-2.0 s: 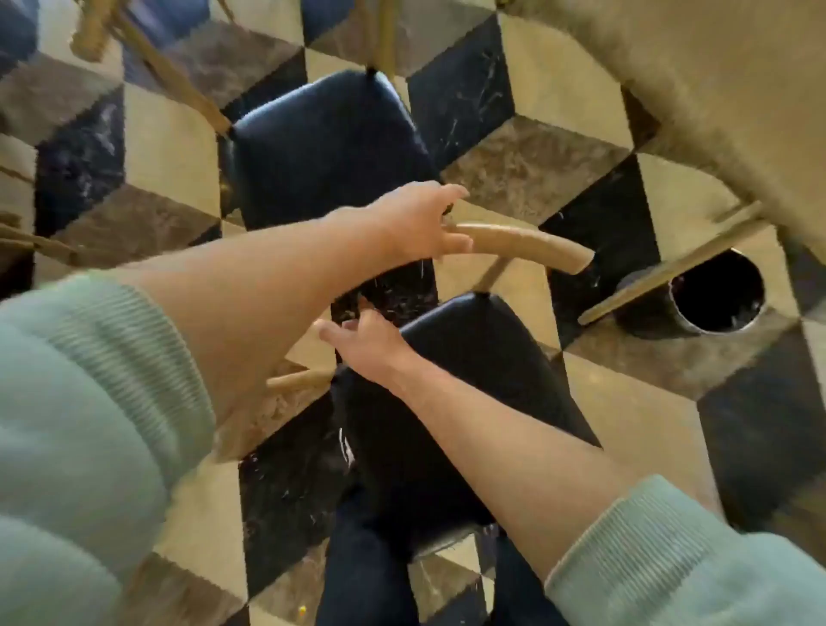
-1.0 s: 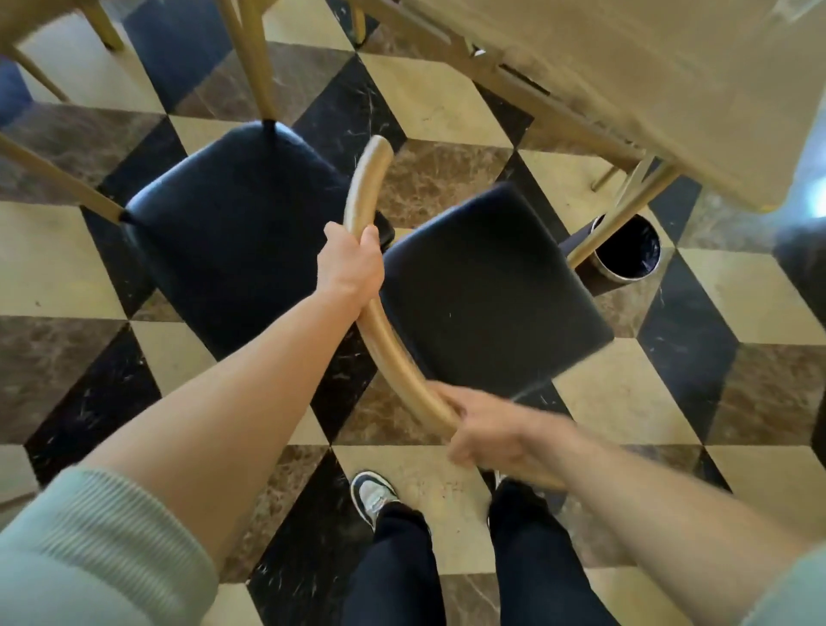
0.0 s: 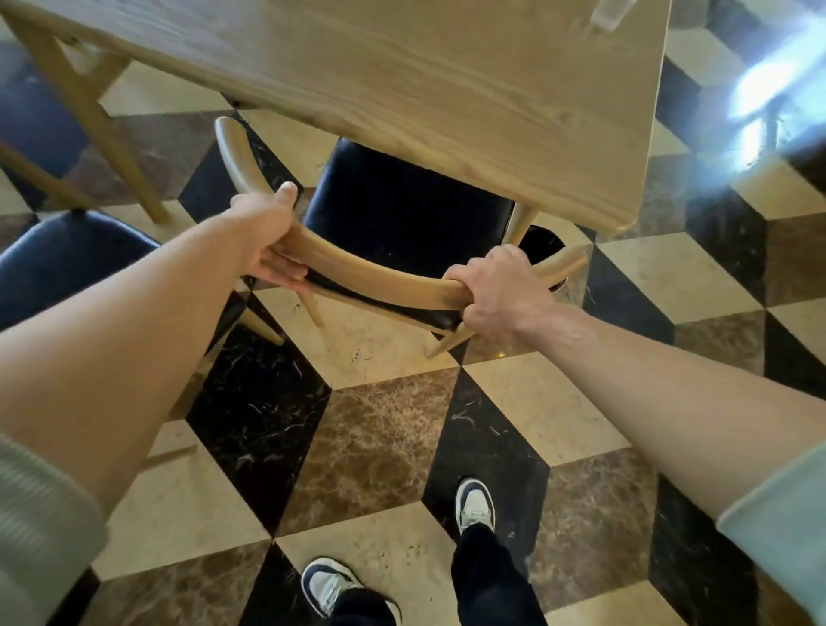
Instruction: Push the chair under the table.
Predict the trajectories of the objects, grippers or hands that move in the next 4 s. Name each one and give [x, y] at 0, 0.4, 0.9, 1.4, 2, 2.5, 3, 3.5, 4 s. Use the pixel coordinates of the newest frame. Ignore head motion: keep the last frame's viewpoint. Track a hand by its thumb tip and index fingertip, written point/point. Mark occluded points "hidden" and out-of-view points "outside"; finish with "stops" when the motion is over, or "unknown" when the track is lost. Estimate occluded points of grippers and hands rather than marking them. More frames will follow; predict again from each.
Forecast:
wooden chair with black seat: [400, 232] [402, 226] [384, 225] [384, 225] [384, 225] [384, 225] [384, 225] [384, 225] hidden
wooden chair with black seat: [77, 258] [77, 258] [77, 258] [36, 282] outside [0, 107] outside outside hidden
left hand: [299, 195]/[276, 216] [189, 234]/[199, 273] outside outside outside outside outside outside outside
right hand: [471, 305]/[447, 290] [366, 289]/[345, 259] outside outside outside [27, 148]/[31, 111] outside/[1, 91] outside outside

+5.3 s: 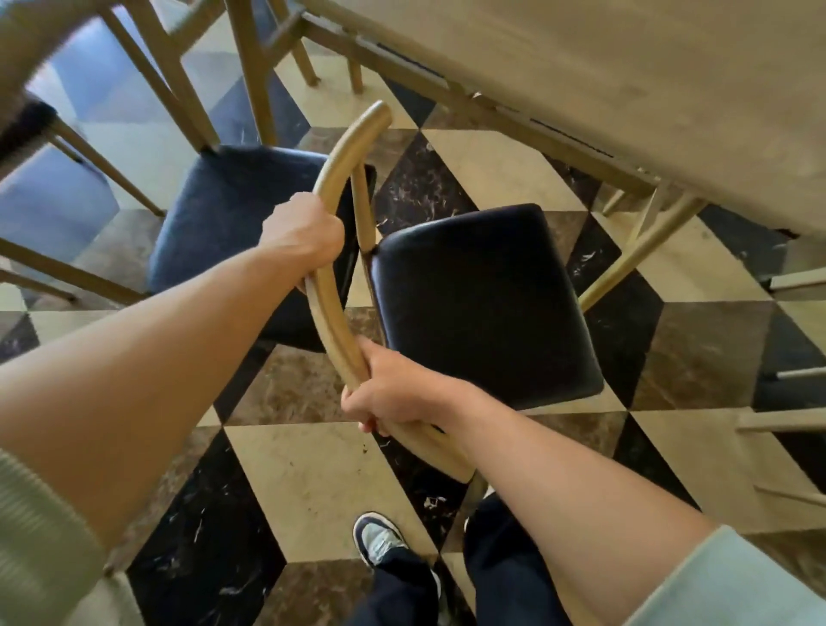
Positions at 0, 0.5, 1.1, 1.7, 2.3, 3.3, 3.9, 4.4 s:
wooden chair with black seat: [452, 310] [529, 230] [528, 228] [518, 222] [541, 223] [489, 198] stops
wooden chair with black seat: [232, 226] [232, 226] [232, 226] [232, 226] [232, 226] [234, 251] [225, 221] [247, 139]
left hand: [326, 221]/[318, 221] [368, 203]/[336, 202] [385, 205]/[355, 207] [442, 222]/[408, 211] [530, 220]/[463, 225] [36, 15]/outside [76, 27]/[78, 31] [74, 27]/[77, 37]
right hand: [345, 411]/[329, 360] [479, 350]/[442, 321] [491, 348]/[451, 320] [564, 333]/[551, 321] [648, 323]/[622, 311] [86, 120]/[95, 126] outside [15, 105]/[61, 117]

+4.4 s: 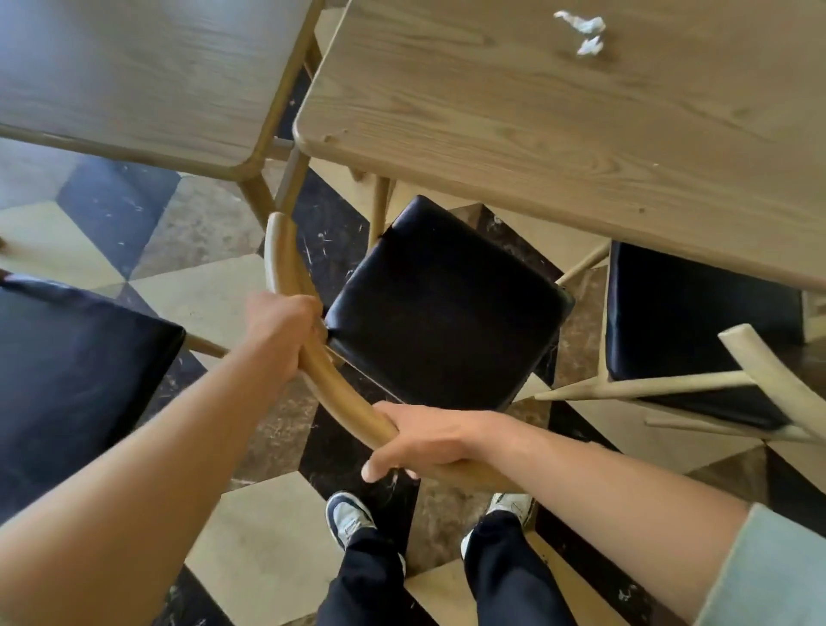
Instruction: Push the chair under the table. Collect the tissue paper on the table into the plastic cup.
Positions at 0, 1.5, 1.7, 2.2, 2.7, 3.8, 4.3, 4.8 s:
wooden chair with black seat: [426, 323] [386, 235] [386, 235] [386, 235] [386, 235] [386, 235] [386, 235] hidden
wooden chair with black seat: [71, 381] [71, 381] [71, 381] [33, 395] outside [5, 220] outside outside
left hand: [315, 311]/[309, 314] outside outside outside outside outside outside outside
right hand: [366, 474]/[367, 440] outside/[6, 320] outside outside outside outside outside outside

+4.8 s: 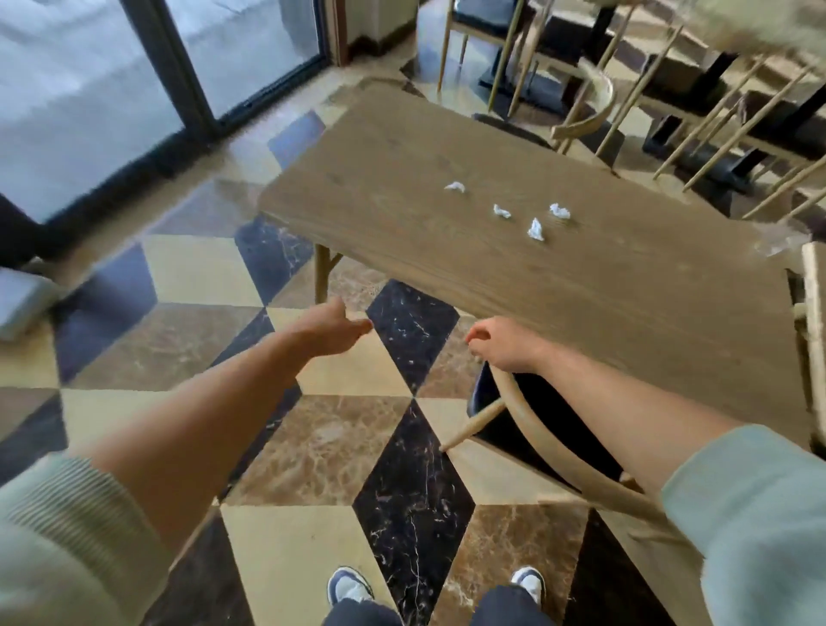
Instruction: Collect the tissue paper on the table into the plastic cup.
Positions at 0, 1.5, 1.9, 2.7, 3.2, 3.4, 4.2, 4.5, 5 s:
wooden chair with black seat: [561, 116] [561, 116] [561, 116] [561, 116] [561, 116] [545, 100] [554, 131] [538, 148] [498, 141]
left hand: [371, 321]/[345, 315] outside outside outside/[537, 3] [630, 46]/[628, 65] [609, 86]/[611, 111] [606, 130]/[612, 140] [591, 129]/[598, 146] [540, 113]/[544, 124]
right hand: [471, 345]/[466, 349] outside outside [544, 15]/[553, 30] [610, 64]/[593, 91] [611, 84]/[598, 106] [597, 96]/[599, 112] [551, 102]/[559, 114] [487, 95]/[493, 102]

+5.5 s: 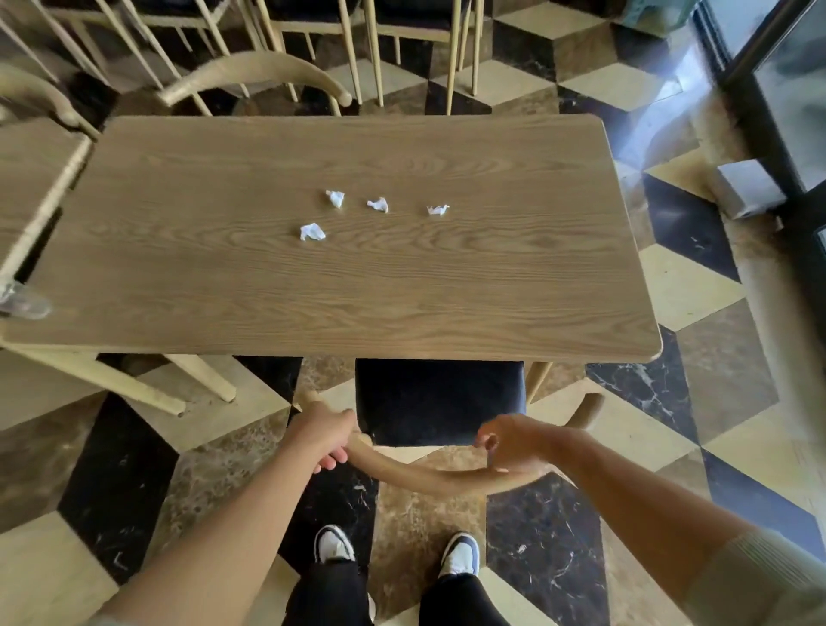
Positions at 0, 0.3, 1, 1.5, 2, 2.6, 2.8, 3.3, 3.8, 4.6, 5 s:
clear plastic cup: [22, 302] [22, 302] [22, 302] [22, 302] [22, 302] [22, 293] [31, 288] [33, 292] [17, 293] outside outside
crumpled white tissue: [311, 232] [311, 232] [342, 202] hidden hidden hidden outside outside outside outside outside
crumpled white tissue: [438, 210] [438, 210] [375, 218] hidden hidden hidden hidden hidden hidden hidden hidden
left hand: [345, 411]/[340, 442] [312, 294]/[308, 309] [331, 206]/[341, 203] [254, 270]/[257, 274] [15, 341]/[11, 356] outside outside outside outside outside outside
right hand: [499, 458]/[474, 447] [423, 289]/[418, 298] [363, 212]/[362, 211] [253, 256]/[241, 249] [30, 344]/outside outside [1, 255]/outside [11, 266]/[3, 265] [2, 273]/outside outside outside

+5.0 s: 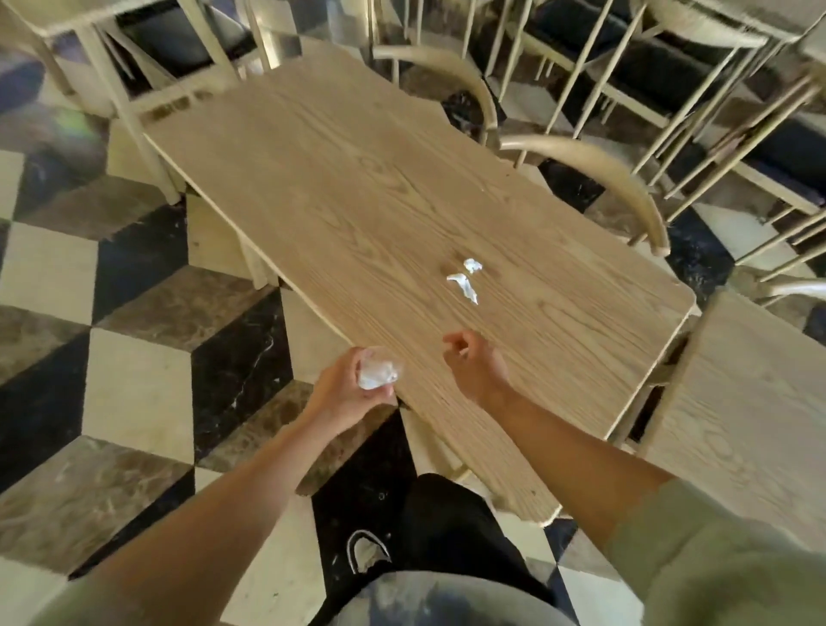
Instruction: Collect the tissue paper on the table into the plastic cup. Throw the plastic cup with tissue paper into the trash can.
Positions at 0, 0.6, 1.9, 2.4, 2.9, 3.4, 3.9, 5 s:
clear plastic cup: [377, 370] [367, 230] outside outside outside outside outside outside
crumpled white tissue: [376, 376] [359, 217] outside outside outside outside outside outside
pair of white tissue scraps: [466, 280] [464, 261] hidden hidden hidden hidden hidden hidden
left hand: [395, 387]/[376, 353] [365, 222]/[363, 210] outside outside outside outside outside outside
right hand: [448, 347]/[444, 343] [459, 262]/[465, 260] outside outside outside outside outside outside

